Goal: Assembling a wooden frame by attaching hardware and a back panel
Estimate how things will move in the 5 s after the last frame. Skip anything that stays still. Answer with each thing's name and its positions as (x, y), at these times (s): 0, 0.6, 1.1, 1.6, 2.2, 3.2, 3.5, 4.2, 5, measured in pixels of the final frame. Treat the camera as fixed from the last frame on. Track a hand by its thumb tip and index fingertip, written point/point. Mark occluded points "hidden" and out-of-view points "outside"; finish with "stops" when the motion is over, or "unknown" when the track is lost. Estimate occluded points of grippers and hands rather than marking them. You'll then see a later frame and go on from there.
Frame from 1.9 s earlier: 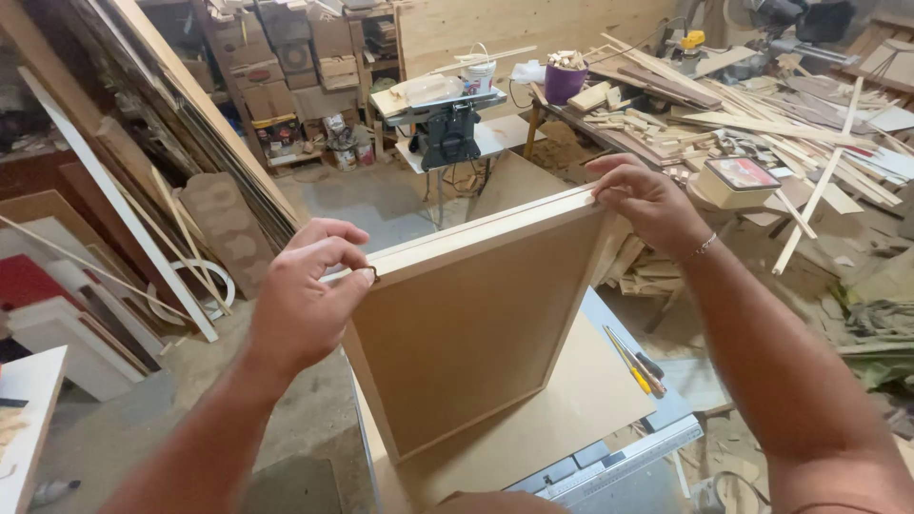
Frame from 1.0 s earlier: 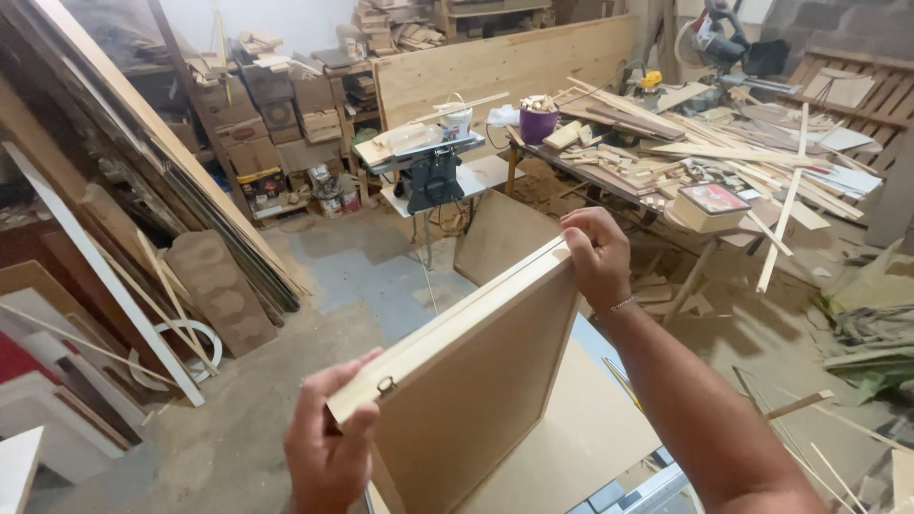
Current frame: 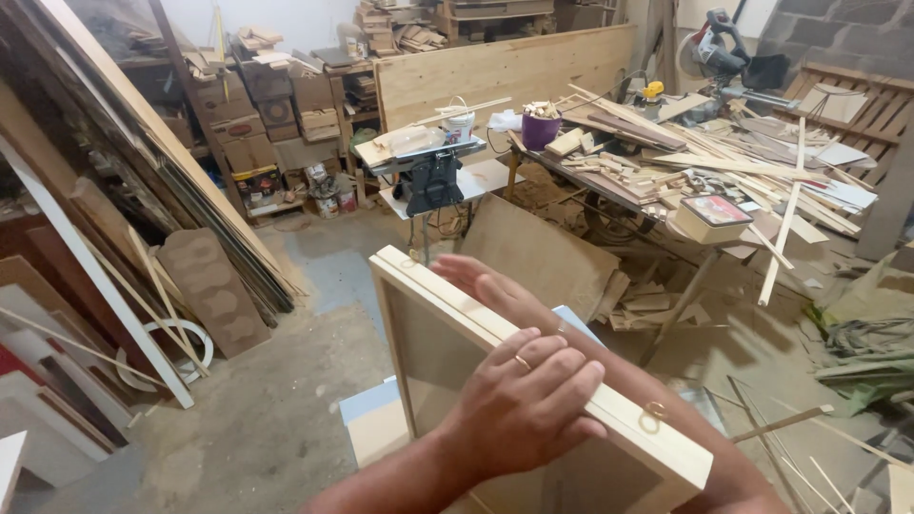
wooden frame with brass ring hangers: (514, 407) (521, 408) (549, 384) (533, 392) (525, 385) (525, 394) (530, 398) (512, 399) (542, 412)
left hand: (604, 434)/(597, 372) (481, 339)/(456, 293) (458, 359)/(444, 332) (391, 415)/(385, 393) (386, 410)/(372, 390) (398, 398)/(382, 374) (460, 374)/(449, 351) (582, 341)/(580, 300) (504, 393)/(482, 361)
right hand: (479, 280)/(438, 262) (645, 461)/(697, 398) (699, 300)/(657, 276) (662, 289)/(651, 280) (658, 302)/(653, 280) (669, 306)/(673, 287) (664, 308)/(669, 289) (642, 306)/(639, 292) (693, 300)/(663, 298)

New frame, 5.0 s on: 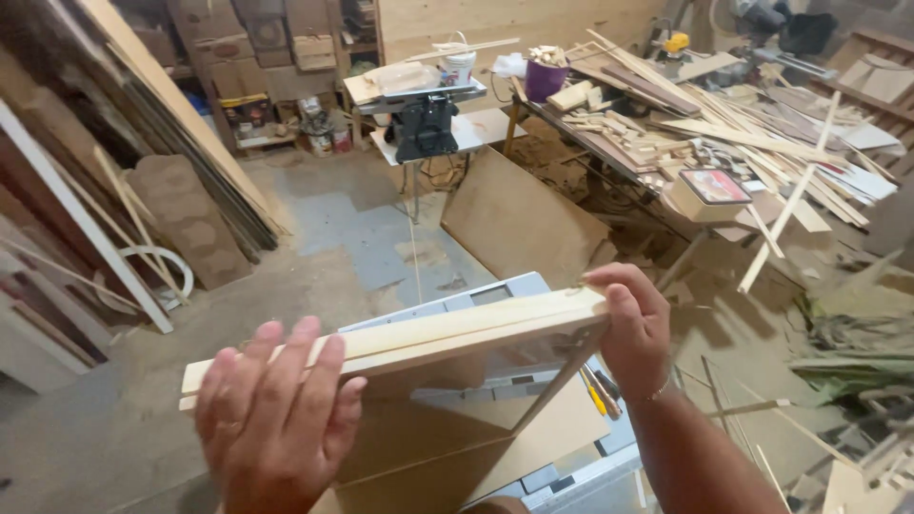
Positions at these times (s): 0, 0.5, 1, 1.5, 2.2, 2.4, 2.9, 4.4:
wooden frame with brass ring hangers: (414, 400) (433, 417) (430, 464) (418, 437) (399, 452) (358, 466) (296, 511) (410, 421)
left hand: (358, 379)/(340, 342) (211, 479)/(225, 430) (268, 455)/(290, 467) (256, 459)/(248, 433) outside/(174, 446) (143, 511)/(143, 458) outside (255, 501)/(257, 507)
right hand: (617, 291)/(589, 284) (607, 367)/(598, 392) (595, 429)/(591, 392) (572, 418)/(578, 380) (568, 489)/(563, 446) outside outside (469, 430)/(482, 439)

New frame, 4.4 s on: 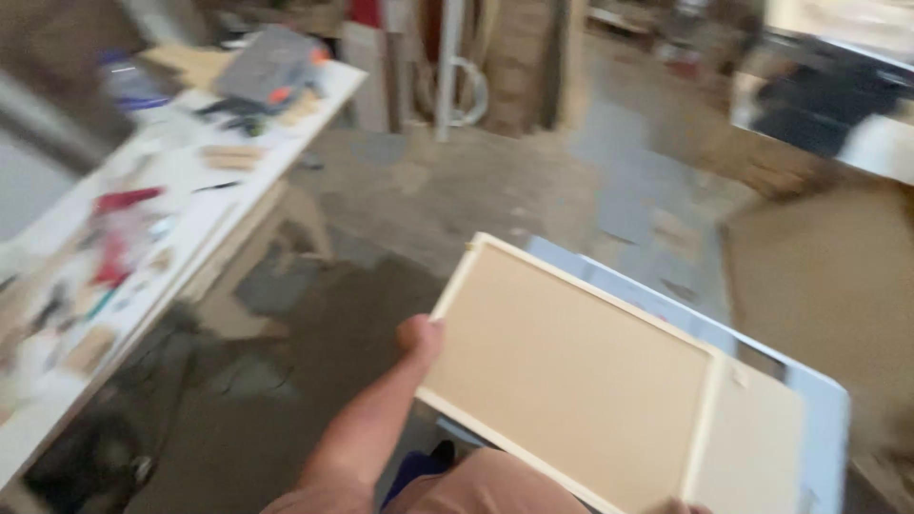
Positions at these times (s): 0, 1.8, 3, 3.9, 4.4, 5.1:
wooden frame with brass ring hangers: (568, 378) (557, 358) stops
clear plastic bag of brass hardware: (126, 236) (126, 236) (493, 385) (503, 394) (493, 380) (301, 295)
left hand: (437, 325)/(433, 327) (181, 252)/(177, 259) (473, 371)/(474, 375) (502, 409)/(506, 363) (483, 350)/(468, 324) (282, 288)/(291, 287)

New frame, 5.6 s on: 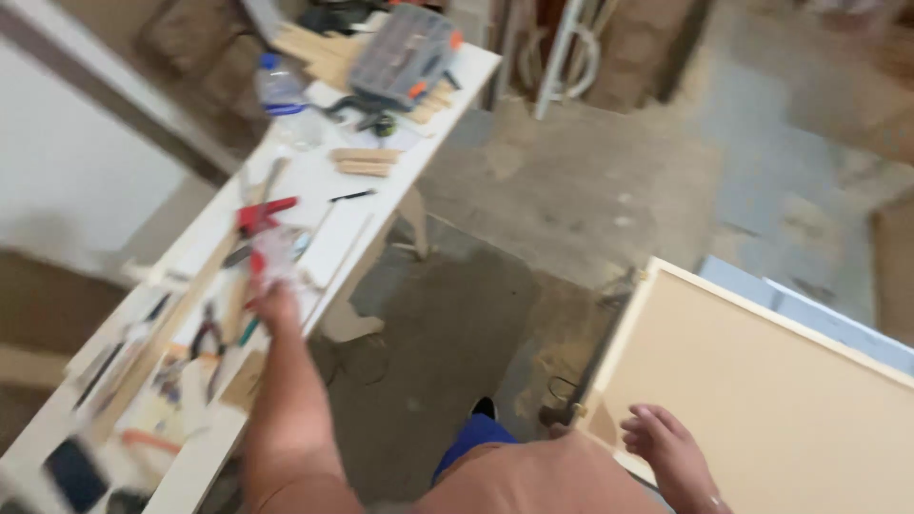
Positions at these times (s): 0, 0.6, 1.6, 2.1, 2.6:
wooden frame with brass ring hangers: (764, 414) (764, 414) (792, 440) (821, 467) (809, 462)
left hand: (277, 275)/(263, 283) (516, 341)/(510, 323) (652, 368)/(638, 358) (680, 391)/(663, 383) (693, 384)/(671, 381)
right hand: (641, 410)/(631, 409) (852, 508)/(870, 509) outside outside outside

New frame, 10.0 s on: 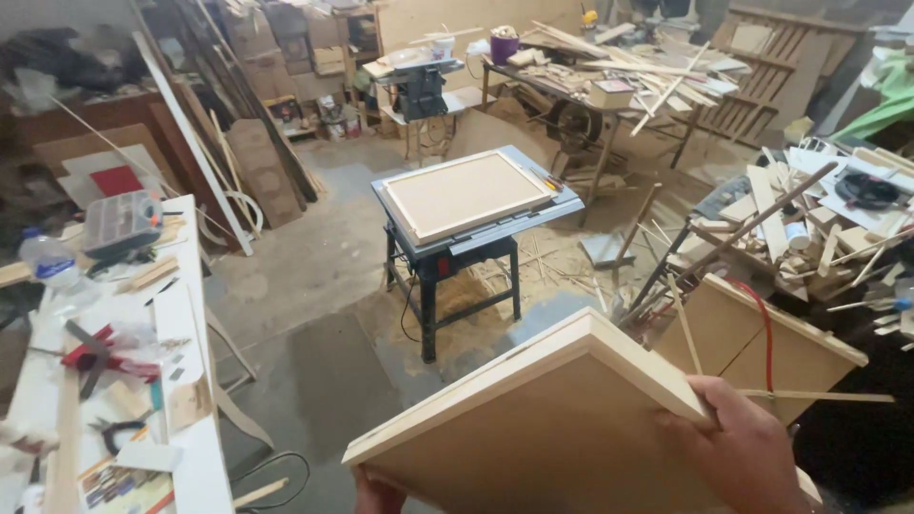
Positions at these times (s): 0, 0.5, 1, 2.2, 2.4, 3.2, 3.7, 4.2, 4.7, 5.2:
plain wooden frame with MDF panel: (557, 435) (552, 295) (526, 226) (477, 200) (477, 196) (471, 197) (471, 188) (471, 172) (472, 181) (471, 182)
left hand: (354, 449)/(387, 434) (451, 294)/(443, 290) (397, 275)/(409, 281) (407, 209)/(405, 217) (407, 204)/(405, 211) (404, 208)/(400, 214) (424, 228)/(419, 239) (418, 216)/(422, 225) (424, 233)/(429, 238) (428, 224)/(432, 237)
right hand: (663, 419)/(685, 389) (578, 276)/(591, 270) (605, 184)/(611, 182) (520, 169)/(529, 182) (520, 167)/(529, 180) (520, 170)/(528, 181) (541, 182)/(552, 191) (546, 159)/(550, 171) (550, 172)/(554, 182) (545, 175)/(557, 185)

